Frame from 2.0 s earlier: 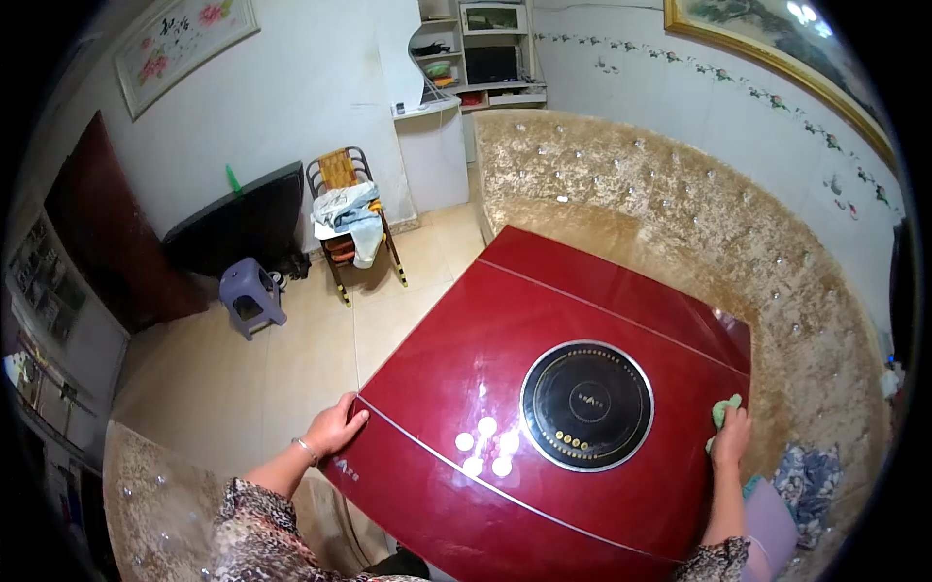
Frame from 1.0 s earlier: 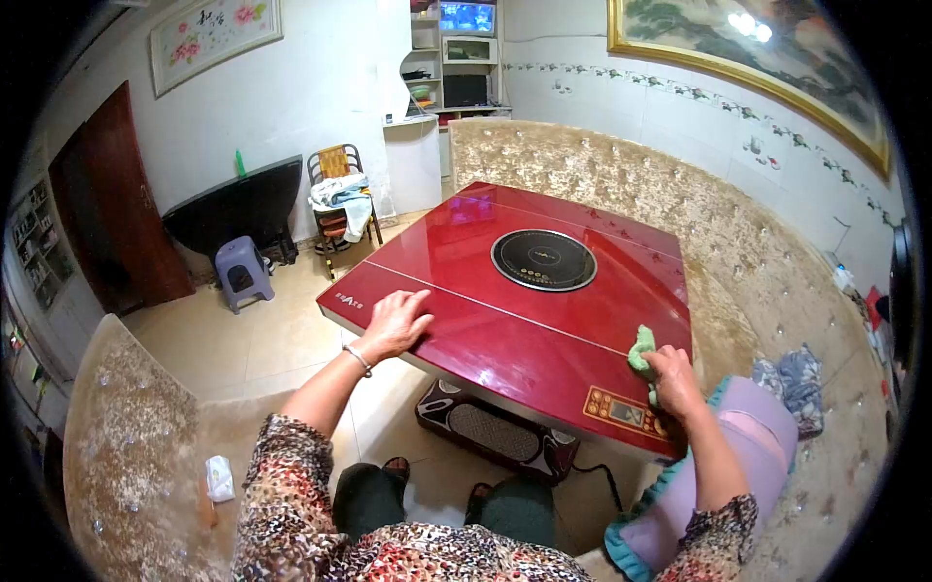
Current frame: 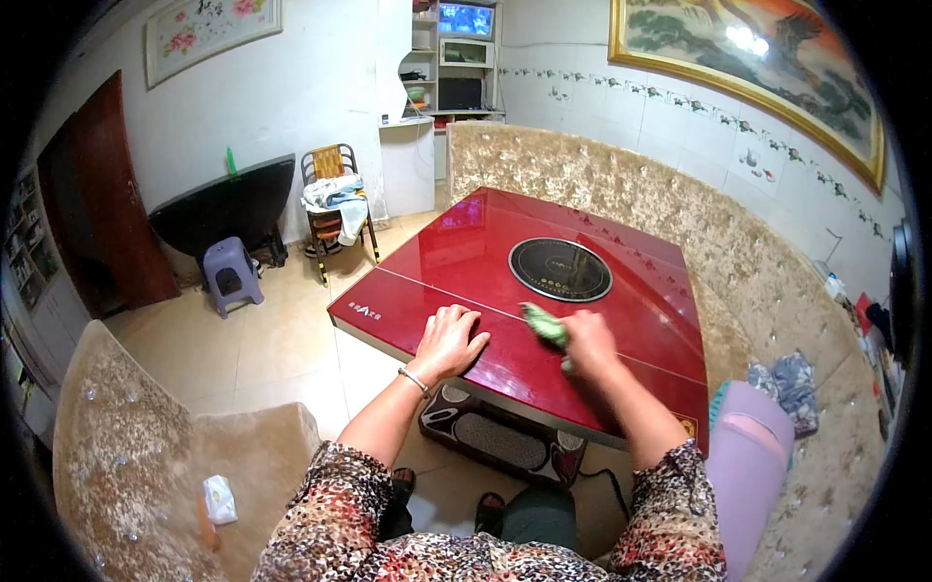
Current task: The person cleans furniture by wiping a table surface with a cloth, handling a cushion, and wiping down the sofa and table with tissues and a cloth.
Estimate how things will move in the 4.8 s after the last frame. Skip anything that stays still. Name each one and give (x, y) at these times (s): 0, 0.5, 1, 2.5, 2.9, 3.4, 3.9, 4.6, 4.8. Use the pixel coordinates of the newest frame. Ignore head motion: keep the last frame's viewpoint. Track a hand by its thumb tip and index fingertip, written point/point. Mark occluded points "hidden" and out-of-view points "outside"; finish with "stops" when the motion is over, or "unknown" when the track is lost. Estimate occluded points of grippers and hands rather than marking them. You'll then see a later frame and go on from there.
green cleaning cloth: (546, 326) (710, 376) (692, 385) (635, 377) (602, 324) (549, 364) (547, 368) (369, 296) (372, 297)
left hand: (485, 336)/(476, 315) (486, 338)/(477, 320) (489, 341)/(481, 321) (489, 342)/(481, 324) (488, 336)/(482, 323) (501, 333)/(489, 301) (611, 400)/(626, 357) (371, 299)/(372, 286) (371, 292)/(364, 286)
right hand: (569, 337)/(562, 327) (725, 379)/(721, 357) (692, 416)/(700, 391) (642, 391)/(631, 375) (582, 326)/(573, 317) (594, 329)/(597, 311) (642, 315)/(639, 306) (644, 324)/(638, 318) (640, 319)/(634, 314)

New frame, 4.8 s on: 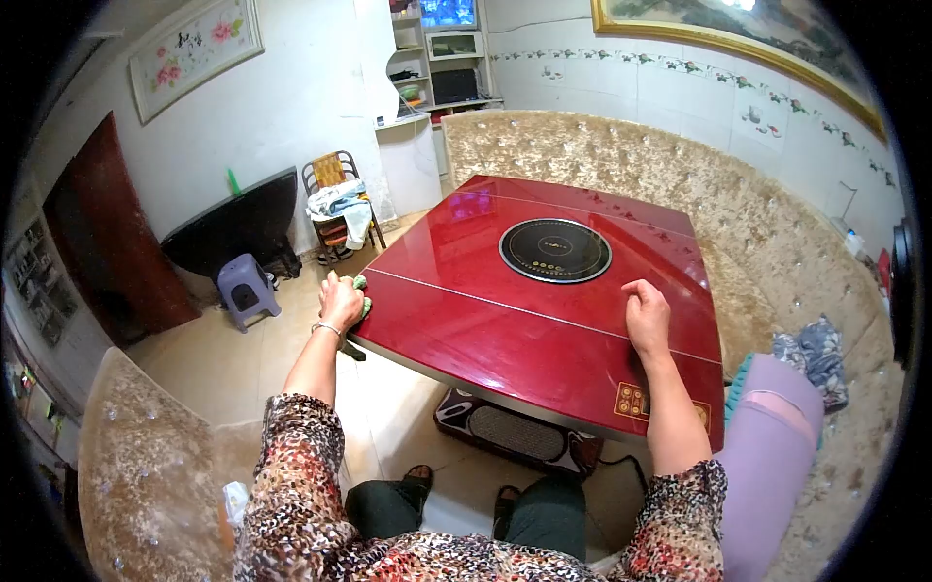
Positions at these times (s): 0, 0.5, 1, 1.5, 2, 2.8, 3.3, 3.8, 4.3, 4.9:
green cleaning cloth: (360, 297) (562, 341) (511, 343) (360, 293) (538, 311) (534, 341) (556, 333) (717, 408) (707, 373) (721, 389)
left hand: (357, 292)/(351, 287) (607, 343)/(619, 330) (507, 360)/(525, 339) (378, 287)/(377, 275) (591, 325)/(599, 312) (479, 331)/(479, 309) (470, 327)/(474, 315) (477, 331)/(479, 322) (482, 336)/(485, 323) (484, 334)/(484, 324)
right hand: (635, 295)/(628, 290) (665, 283)/(658, 275) (663, 286)/(656, 277) (650, 288)/(643, 280) (645, 288)/(638, 280) (527, 379)/(524, 354) (566, 344)/(567, 335) (729, 402)/(731, 394) (712, 353)/(714, 343) (723, 357)/(724, 376)

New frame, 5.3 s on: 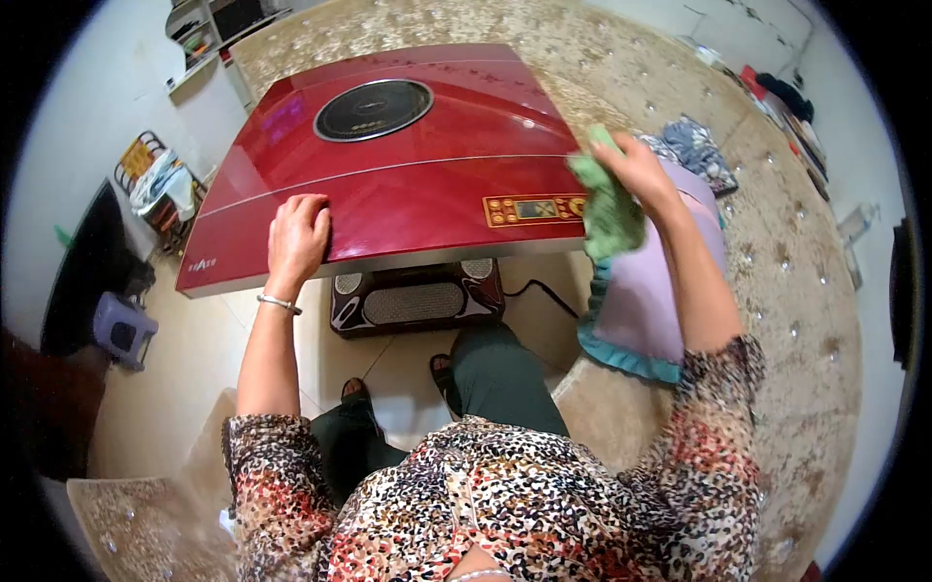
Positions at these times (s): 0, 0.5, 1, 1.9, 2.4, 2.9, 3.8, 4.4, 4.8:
green cleaning cloth: (607, 201) (493, 150) stops
teal and lilac frilled cushion: (652, 279) (656, 267) (652, 263) outside (413, 394) (404, 388) (408, 387) (407, 388) (360, 421)
left hand: (324, 211)/(322, 200) (318, 216)/(317, 207) (359, 221)/(354, 190) (281, 554)/(260, 500) (289, 474)/(285, 456) (265, 429)/(230, 401) (356, 372)/(343, 345) (275, 418)/(271, 407) (242, 499)/(223, 488)
right hand: (594, 145)/(595, 151) (701, 311)/(723, 316) (721, 291)/(730, 284) unknown

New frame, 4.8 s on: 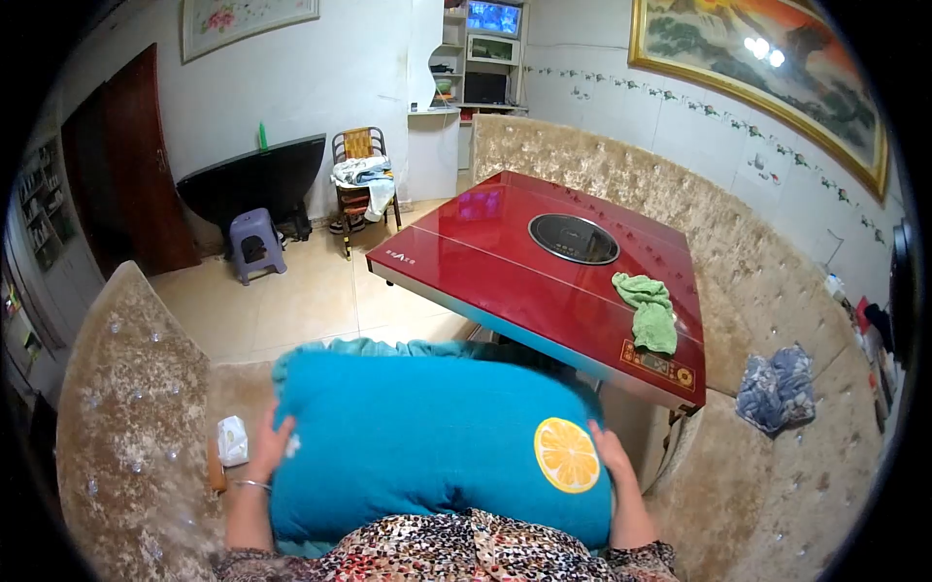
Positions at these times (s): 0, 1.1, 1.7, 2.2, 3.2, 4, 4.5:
green cleaning cloth: (648, 308) (648, 308) (648, 308) (645, 305) (448, 354) (327, 358) (415, 354)
teal and lilac frilled cushion: (440, 444) (482, 457) (485, 458) (447, 446) stops
left hand: (293, 419)/(281, 401) (472, 412)/(476, 381) (479, 415)/(482, 384) (478, 411)/(476, 383) (470, 381)/(436, 326) (336, 365)/(320, 339) (427, 360)/(417, 333)
right hand: (589, 421)/(596, 430) (541, 442)/(553, 415) (668, 401)/(668, 390) (642, 316)/(652, 283) (446, 339)/(448, 342) (502, 353)/(496, 345) (510, 355)/(505, 345)

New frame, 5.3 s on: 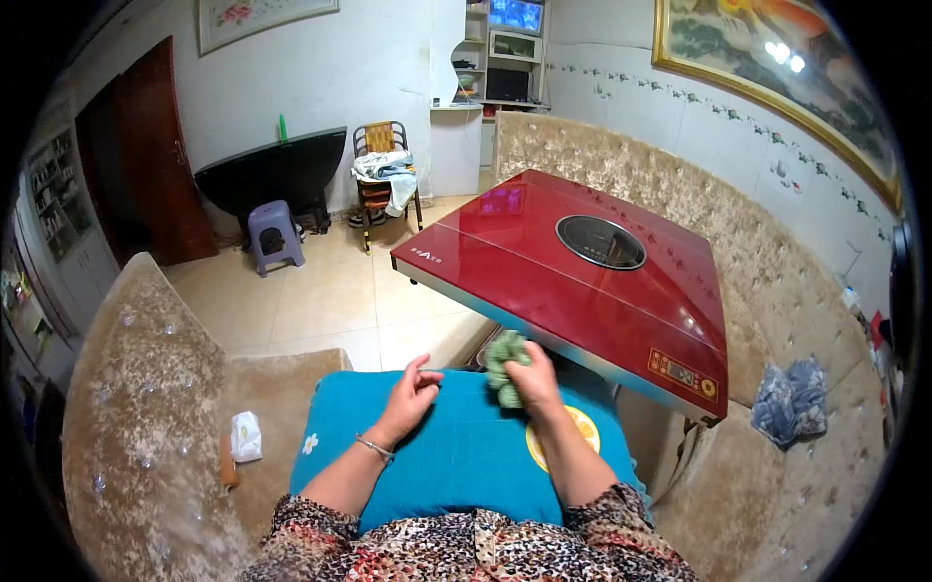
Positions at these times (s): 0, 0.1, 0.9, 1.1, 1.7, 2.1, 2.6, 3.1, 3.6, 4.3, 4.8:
green cleaning cloth: (505, 365) (544, 379) (546, 382) (583, 389) (544, 409) (548, 424) (529, 438) (629, 457) (676, 473) (658, 457) (636, 440)
teal and lilac frilled cushion: (463, 451) (463, 451) (463, 451) (463, 451) (463, 451) (463, 451) (463, 451) (465, 456) (497, 461) (776, 541) outside
left hand: (435, 389)/(430, 356) (454, 402)/(458, 379) (472, 422)/(484, 409) (479, 422)/(492, 408) (466, 423)/(481, 406) (502, 461)/(515, 434) (326, 418)/(318, 402) (319, 430)/(324, 431) (352, 393)/(363, 394) (664, 528)/(671, 501) (567, 470)/(598, 401)
right hand: (507, 367)/(504, 345) (546, 378)/(547, 365) (551, 354)/(566, 340) (590, 362)/(596, 355) (543, 409)/(545, 391) (547, 424)/(552, 407) (527, 440)/(528, 417) (633, 452)/(637, 436) (679, 464)/(678, 451) unknown

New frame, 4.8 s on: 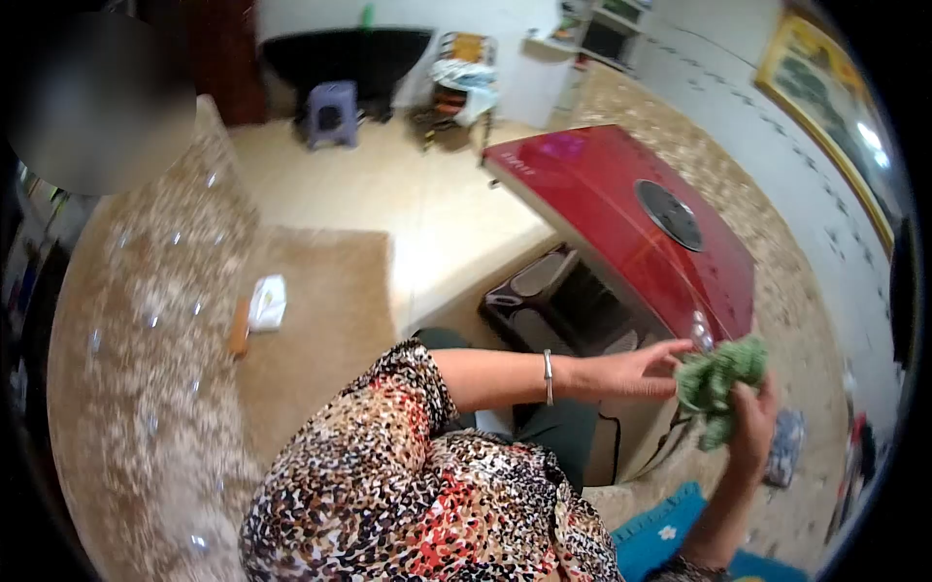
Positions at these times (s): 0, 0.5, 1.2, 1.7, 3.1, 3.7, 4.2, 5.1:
green cleaning cloth: (719, 384) (469, 292) (576, 186) (693, 248) (692, 258) stops
white tissue pack: (266, 303) (266, 303) (266, 303) (266, 303) (265, 329) (321, 303) (311, 298) (311, 298)
white tissue sheet: hidden hidden hidden hidden (245, 298) (290, 241) (376, 344) (375, 304)
left hand: (674, 392)/(689, 343) (467, 280)/(479, 273) (463, 233)/(458, 211) (285, 310)/(284, 314) (234, 273)/(238, 263) (274, 220)/(272, 218) (392, 348)/(402, 327) (379, 332)/(382, 314)
right hand: (740, 384)/(742, 350) (531, 264)/(517, 222) (565, 194)/(570, 159) (700, 248)/(715, 227) (668, 226)/(673, 200) (624, 201)/(620, 187) (573, 212)/(572, 193) (588, 215)/(585, 198)

